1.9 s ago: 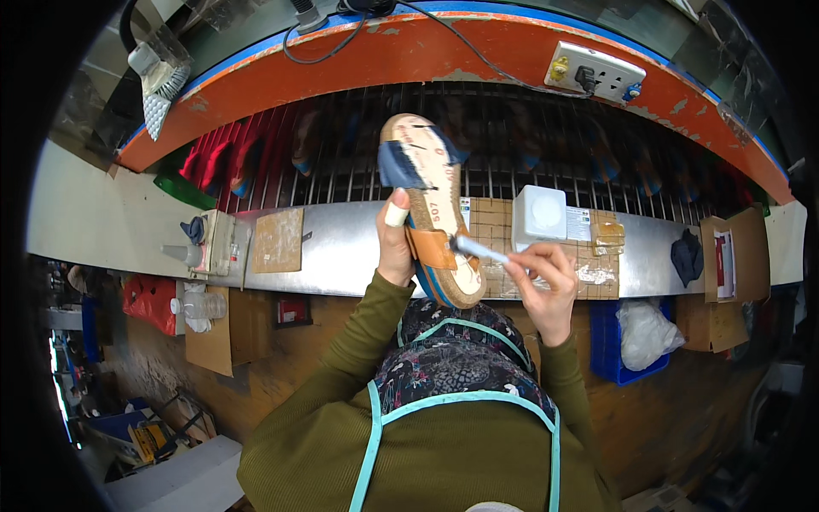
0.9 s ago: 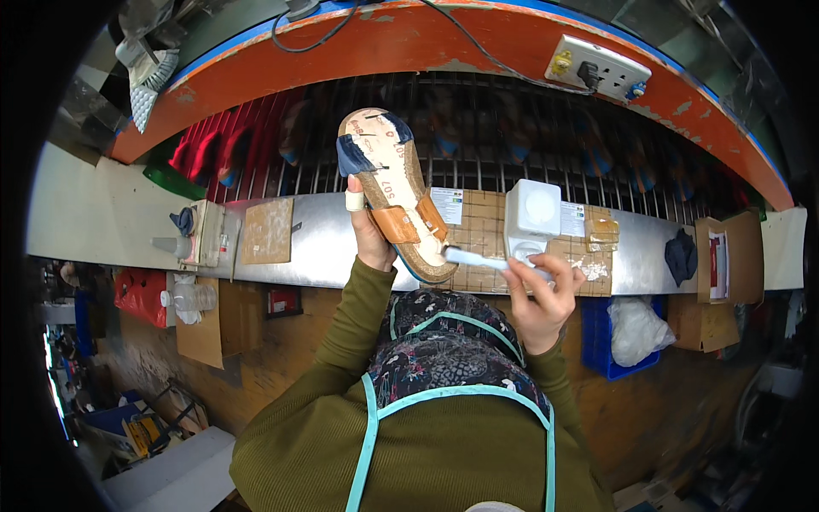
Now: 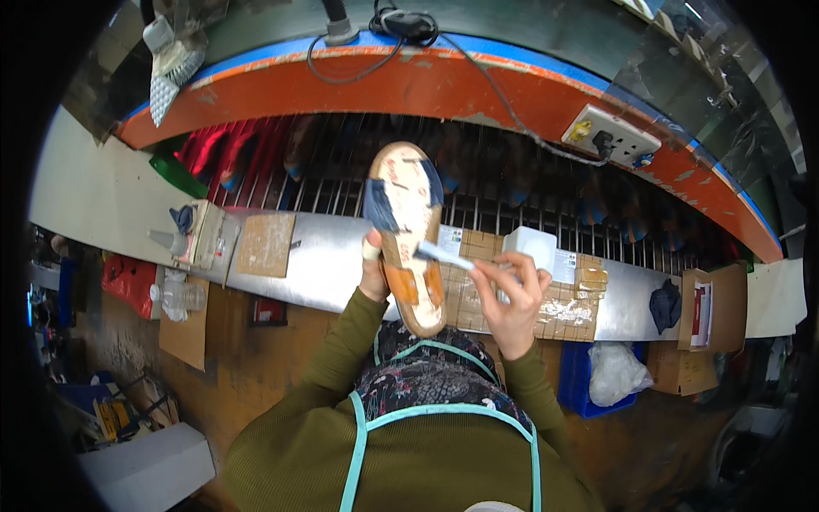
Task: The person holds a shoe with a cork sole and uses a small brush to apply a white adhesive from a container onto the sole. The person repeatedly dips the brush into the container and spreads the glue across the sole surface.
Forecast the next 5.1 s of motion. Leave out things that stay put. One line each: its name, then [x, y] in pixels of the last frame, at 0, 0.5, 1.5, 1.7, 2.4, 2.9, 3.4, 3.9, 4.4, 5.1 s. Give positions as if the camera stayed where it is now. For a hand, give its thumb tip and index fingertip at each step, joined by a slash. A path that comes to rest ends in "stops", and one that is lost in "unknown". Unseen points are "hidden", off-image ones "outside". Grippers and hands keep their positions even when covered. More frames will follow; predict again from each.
small white glue brush: [450, 259] [414, 226] [478, 199] [488, 195] [523, 312] [514, 315] [536, 276] [539, 234] [513, 261] [492, 273]
cork sandal on blue last: [408, 237] [390, 246] [363, 155] stops
cork sandal on blue last: [450, 169] [450, 169] [432, 197] [439, 206] [433, 259] [446, 269] [498, 279] [481, 275] [459, 270] [450, 269]
left hand: [365, 230]/[406, 217] [359, 227]/[390, 225] [367, 205]/[382, 212] [395, 205]/[425, 223] [427, 313]/[407, 194] [457, 253]/[438, 211] [499, 277]/[489, 258] [481, 270]/[475, 257] [465, 266]/[456, 255] [451, 264]/[440, 263]
right hand: [472, 275]/[479, 266] [429, 238]/[434, 235] [429, 185]/[440, 180] [456, 214]/[480, 209] [533, 324]/[535, 327] [524, 323]/[518, 332] [542, 298]/[552, 293] [554, 255]/[567, 245] [536, 274]/[547, 265] [508, 299]/[515, 289]

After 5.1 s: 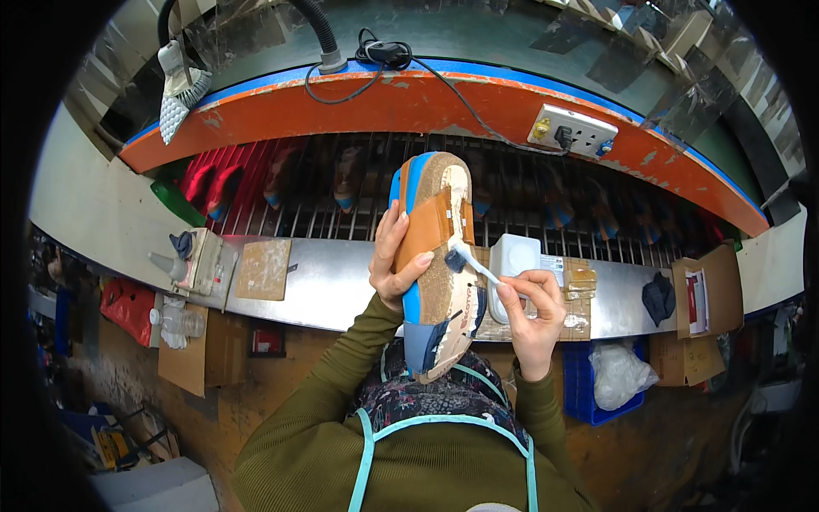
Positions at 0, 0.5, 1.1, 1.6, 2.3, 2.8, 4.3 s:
small white glue brush: [479, 266] [491, 276] [501, 292] [475, 300] [478, 302] [478, 294] [467, 330]
cork sandal on blue last: [439, 265] [446, 257] [454, 243] [436, 252] [435, 247] [441, 248] [429, 271]
left hand: [440, 262]/[429, 257] [451, 255]/[438, 247] [464, 240]/[447, 224] [442, 244]/[430, 217] [432, 235]/[422, 207] [437, 239]/[426, 208] [440, 285]/[439, 237]
right hand: [496, 289]/[502, 279] [504, 296]/[515, 284] [516, 302]/[529, 293] [490, 316]/[492, 309] [491, 314]/[499, 305] [497, 309]/[507, 298] [491, 336]/[501, 325]

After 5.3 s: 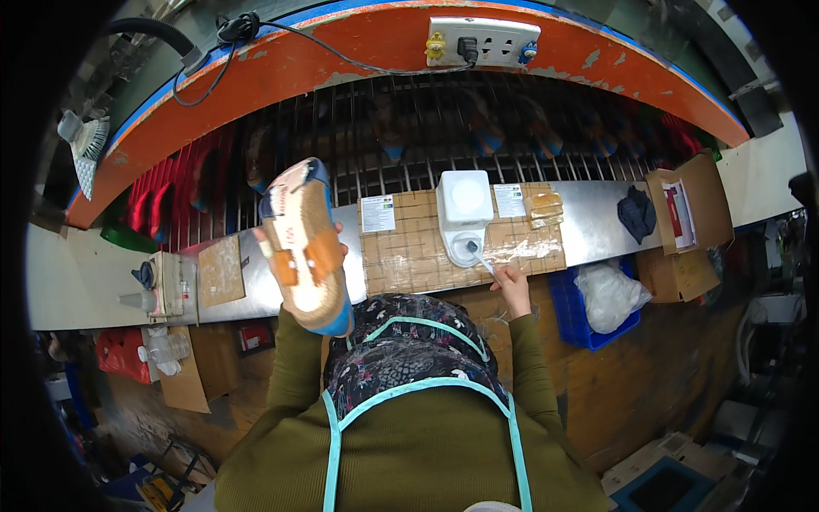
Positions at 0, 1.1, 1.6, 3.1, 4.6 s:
small white glue brush: [484, 260] [403, 171] [403, 205] [400, 271] [388, 291]
cork sandal on blue last: [305, 247] [370, 235] [358, 234] [348, 232] [308, 213]
left hand: [249, 236]/[320, 207] [373, 245]/[381, 211] [332, 205]/[374, 201] [323, 201]/[359, 204] [266, 199]/[312, 175]
right hand: [495, 268]/[491, 276] [430, 194]/[437, 181] [423, 214]/[429, 202] [425, 274]/[427, 262] [415, 286]/[416, 273]

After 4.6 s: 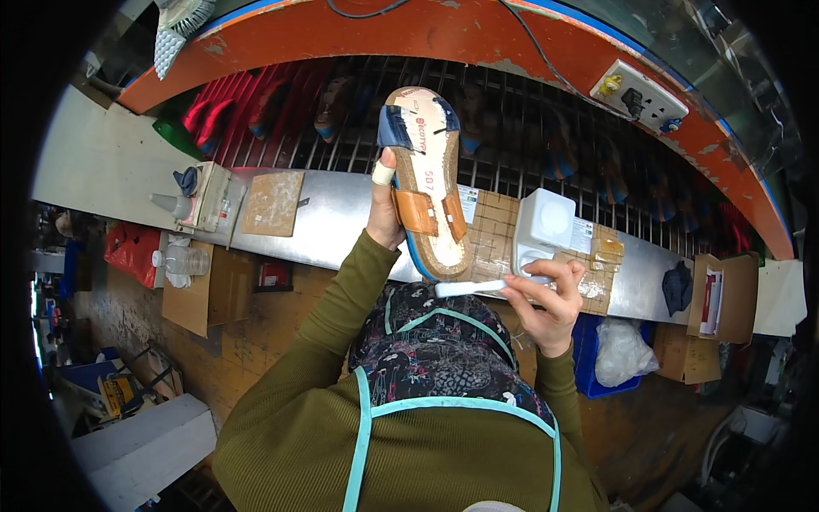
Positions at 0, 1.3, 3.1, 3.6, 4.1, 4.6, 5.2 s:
small white glue brush: [473, 287] [496, 208] [548, 259] [569, 307] [540, 286] [542, 276] [539, 285]
cork sandal on blue last: [425, 182] [434, 202] [368, 113] stops
cork sandal on blue last: [471, 122] [471, 122] [442, 265] [381, 237] [388, 246] [417, 199] [545, 284]
left hand: [382, 150]/[428, 144] [396, 174]/[449, 182] [412, 267]/[435, 247] [351, 228]/[367, 223] [349, 242]/[375, 227] [322, 257]/[334, 158] [496, 248]/[488, 207]
right hand: [500, 291]/[509, 279] [516, 228]/[523, 221] [524, 278]/[518, 284] [562, 322]/[555, 318] [545, 298]/[546, 299] [548, 288]/[550, 287] [546, 293]/[539, 295]

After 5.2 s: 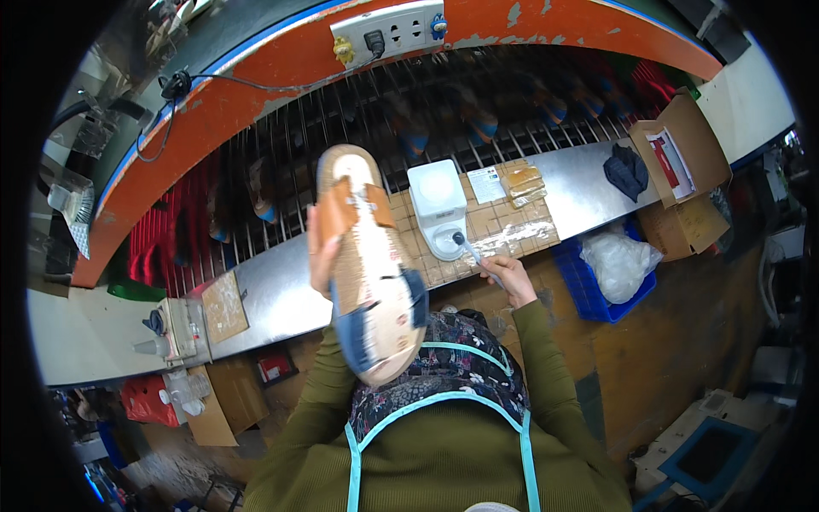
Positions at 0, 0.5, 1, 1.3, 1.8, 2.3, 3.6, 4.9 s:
small white glue brush: [473, 253] [436, 224] [411, 170] [396, 184] [384, 180] [389, 236] [399, 283] [390, 275]
cork sandal on blue last: [371, 265] [400, 249] [377, 238] [361, 237] [343, 239] [350, 254] [346, 243] [342, 233]
left hand: [355, 252]/[326, 223] [407, 242]/[375, 230] [382, 234]/[363, 230] [363, 231]/[344, 224] [346, 233]/[317, 228] [349, 250]/[332, 254] [354, 233]/[318, 212] [337, 224]/[309, 199]
right hand: [483, 257]/[479, 262] [462, 246]/[469, 229] [443, 184]/[445, 165] [426, 194]/[426, 175] [412, 199]/[414, 181] [418, 249]/[419, 233] [421, 289]/[424, 279] [414, 280]/[414, 263]

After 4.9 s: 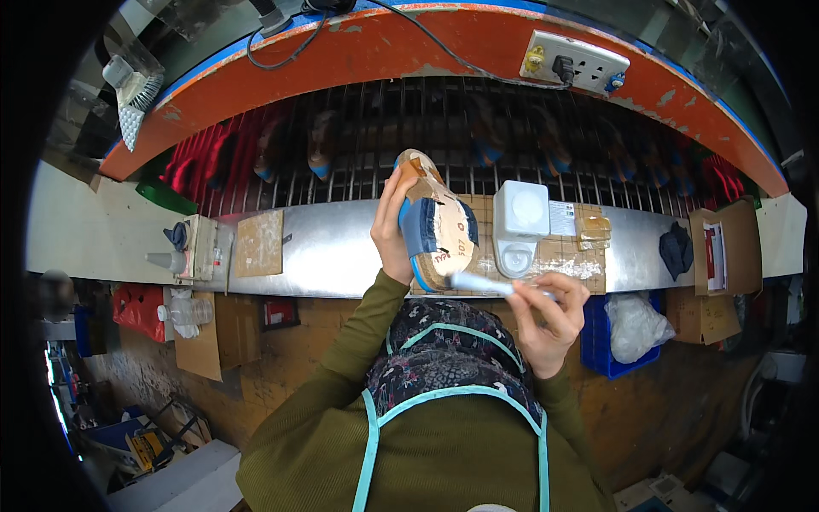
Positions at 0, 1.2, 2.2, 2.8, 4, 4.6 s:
small white glue brush: [486, 284] [503, 337] [526, 276] [494, 237] [485, 252] [478, 228]
cork sandal on blue last: [433, 221] [470, 267] [366, 244] [454, 243] [441, 256] [440, 258]
left hand: [431, 211]/[415, 176] [494, 280]/[485, 220] [329, 230]/[381, 215] [429, 230]/[454, 223] [417, 230]/[446, 234] [416, 226]/[445, 229]
right hand: [505, 296]/[515, 282] [521, 337]/[537, 328] [536, 279]/[535, 289] [513, 256]/[521, 244] [507, 254]/[515, 242] [496, 250]/[505, 239]

